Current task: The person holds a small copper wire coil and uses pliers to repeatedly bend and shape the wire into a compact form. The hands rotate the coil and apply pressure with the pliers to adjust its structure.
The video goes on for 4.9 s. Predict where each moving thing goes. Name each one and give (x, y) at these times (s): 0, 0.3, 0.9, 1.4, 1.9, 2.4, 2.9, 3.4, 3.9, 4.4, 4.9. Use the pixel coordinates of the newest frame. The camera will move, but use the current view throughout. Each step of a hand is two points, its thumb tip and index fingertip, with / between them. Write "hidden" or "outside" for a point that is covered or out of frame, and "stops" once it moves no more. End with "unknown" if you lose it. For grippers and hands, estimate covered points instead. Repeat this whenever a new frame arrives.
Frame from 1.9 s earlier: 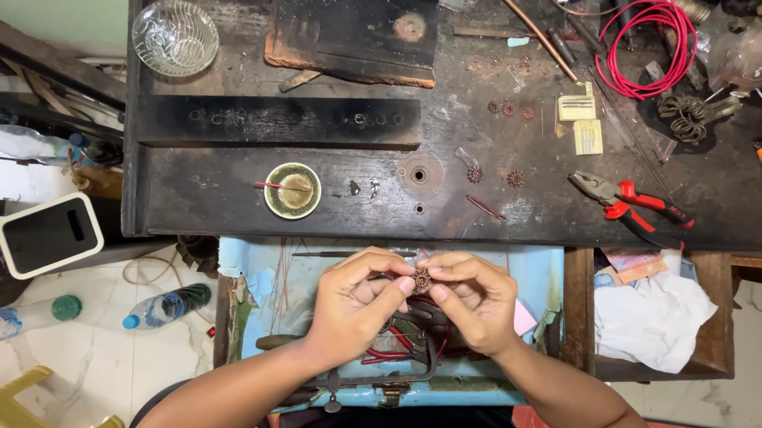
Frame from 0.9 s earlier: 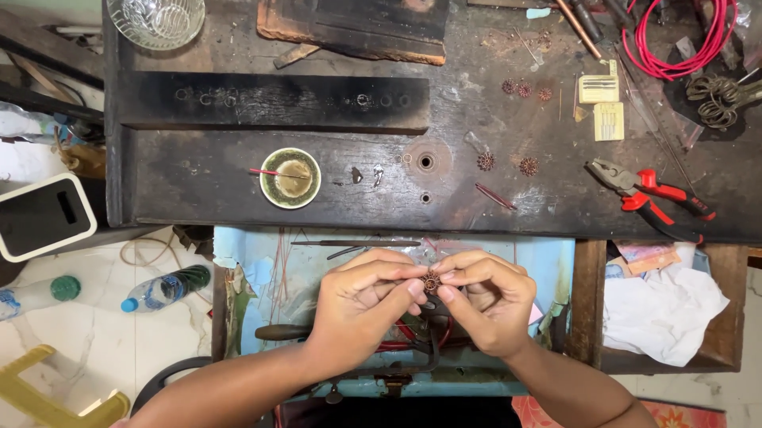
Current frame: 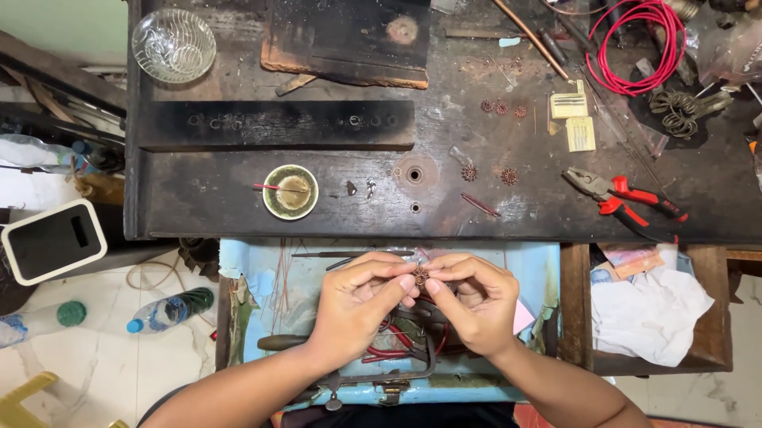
small copper wire coil: (420, 277) (421, 280) (421, 287) (420, 283) (418, 293) (415, 298) (415, 313) stops
left hand: (411, 283)/(417, 272) (409, 287)/(416, 274) (410, 292)/(414, 281) (409, 290)/(415, 277) (409, 294)/(419, 281) (408, 293)/(416, 287) (408, 311)/(419, 300) stops
right hand: (430, 282)/(432, 279) (430, 285)/(435, 283) (430, 290)/(433, 287) (430, 290)/(432, 285) (423, 303)/(425, 281) (418, 311)/(425, 291) (414, 325)/(426, 306) (413, 327)/(427, 310) stops

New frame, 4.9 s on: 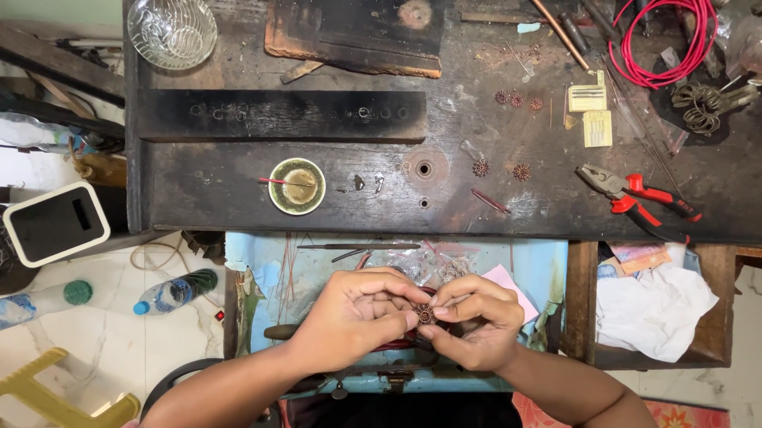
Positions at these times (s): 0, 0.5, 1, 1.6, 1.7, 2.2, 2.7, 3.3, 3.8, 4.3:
small copper wire coil: (425, 313) (428, 313) (429, 314) (429, 314) (429, 315) (429, 310) (429, 302) (420, 281) (414, 253) (382, 220)
left hand: (417, 317)/(430, 303) (423, 320)/(431, 304) (424, 321)/(432, 305) (424, 319)/(432, 306) (424, 321)/(432, 305) (423, 318)/(429, 303) (423, 309)/(429, 294) (412, 287)/(418, 268) (406, 260)/(407, 240) (378, 231)/(378, 210)
right hand: (424, 326)/(440, 315) (439, 320)/(444, 317) (439, 322)/(446, 323) (441, 320)/(451, 326) (441, 320)/(452, 326) (439, 317)/(448, 321) (439, 307)/(444, 310) (423, 290)/(425, 272) (424, 263)/(423, 259) (416, 205)/(412, 205)

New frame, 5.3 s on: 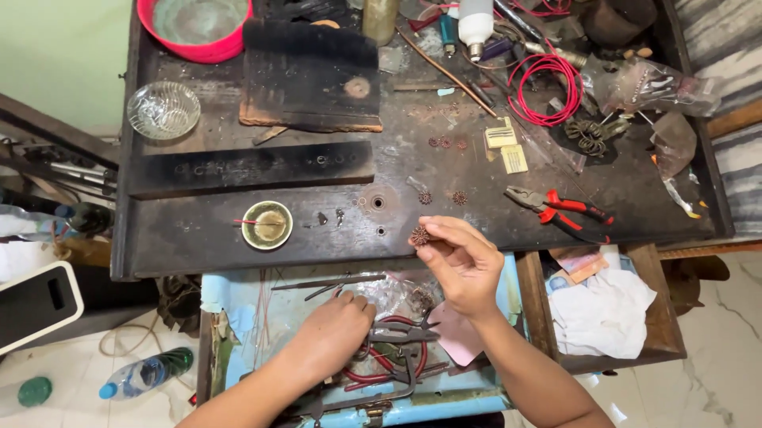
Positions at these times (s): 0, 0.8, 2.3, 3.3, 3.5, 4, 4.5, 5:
small copper wire coil: (419, 237) (453, 217) (441, 220) (432, 220) (432, 218) (425, 218) (417, 217) (418, 219)
long dark metal pliers with loop handles: (391, 334) (403, 276) (401, 278) (399, 283) (400, 281) (397, 287) stops
left hand: (352, 325)/(364, 320) (379, 314)/(373, 317) (382, 320)/(361, 333) (382, 326)/(358, 341) (383, 327)/(358, 338) (392, 325)/(347, 340) (398, 328)/(361, 346) (395, 328)/(364, 348)
right hand: (421, 250)/(427, 230) (455, 229)/(466, 211) (446, 229)/(449, 217) (437, 229)/(439, 218) (437, 227)/(439, 217) (433, 224)/(432, 213) (425, 226)/(423, 212) (425, 226)/(423, 215)

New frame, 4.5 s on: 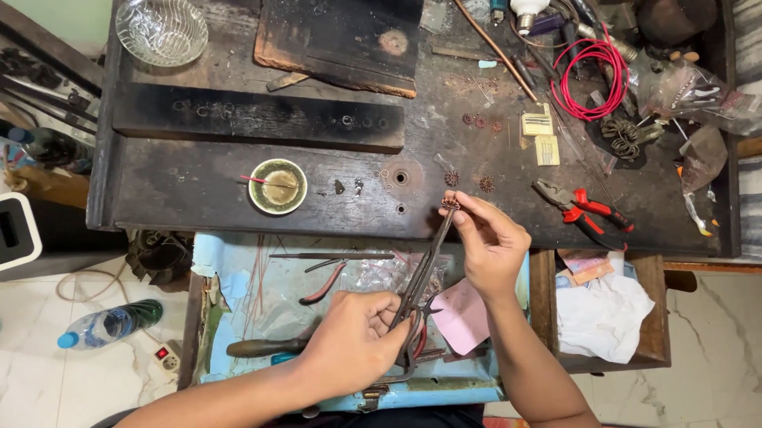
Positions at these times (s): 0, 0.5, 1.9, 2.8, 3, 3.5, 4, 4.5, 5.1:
small copper wire coil: (450, 202) (451, 204) (454, 204) (458, 204) (458, 203) (461, 203) (467, 201) (478, 208) (466, 172)
long dark metal pliers with loop handles: (419, 279) (420, 279) (419, 275) (422, 271) (422, 270) (419, 272) (419, 268) (404, 249) (397, 242)
left hand: (415, 318)/(377, 335) (412, 318)/(379, 338) (412, 315)/(379, 334) (411, 311)/(382, 331) (408, 311)/(379, 326) (407, 307)/(382, 327) (404, 306)/(382, 323) (399, 290)/(406, 294) (402, 269)/(403, 258)
right hand: (457, 213)/(458, 197) (457, 213)/(458, 201) (461, 212)/(464, 203) (466, 209)/(468, 203) (466, 209)/(469, 203) (468, 209)/(469, 203) (474, 209)/(479, 199) (478, 218)/(491, 208) (462, 181)/(475, 161)

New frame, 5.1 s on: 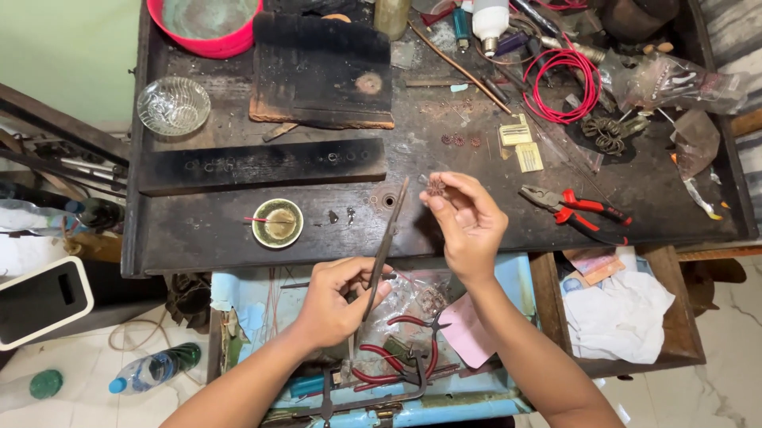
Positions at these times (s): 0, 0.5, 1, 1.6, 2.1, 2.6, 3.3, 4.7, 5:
small copper wire coil: (436, 188) (441, 203) (442, 202) (437, 206) (432, 205) stops
long dark metal pliers with loop handles: (381, 259) (399, 272) (400, 270) (399, 269) (397, 269) stops
left hand: (388, 284)/(389, 274) (395, 304)/(388, 309) (384, 310)/(367, 324) (382, 313)/(365, 326) (382, 312)/(362, 327) stops
right hand: (434, 196)/(443, 177) (443, 215)/(449, 198) (446, 214)/(451, 195) (440, 214)/(444, 199) (438, 210)/(438, 198) (434, 210)/(434, 198) (432, 210)/(433, 199) (431, 211)/(434, 200) (434, 212)/(442, 192)

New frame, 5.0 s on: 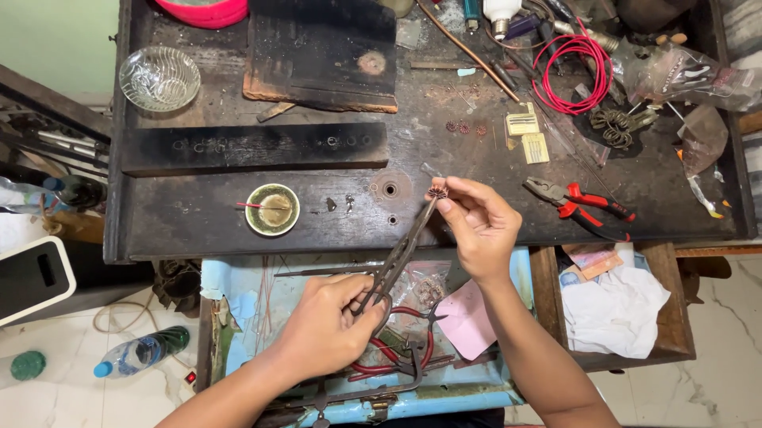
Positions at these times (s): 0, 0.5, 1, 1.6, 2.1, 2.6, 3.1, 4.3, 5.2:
right hand: (441, 203)/(450, 183) (442, 205)/(448, 186) (442, 204)/(446, 189) (438, 204)/(443, 195) (435, 203)/(436, 193) (433, 202)/(435, 192) (433, 201)/(436, 192) (440, 202)/(447, 184) (443, 202)/(448, 188)

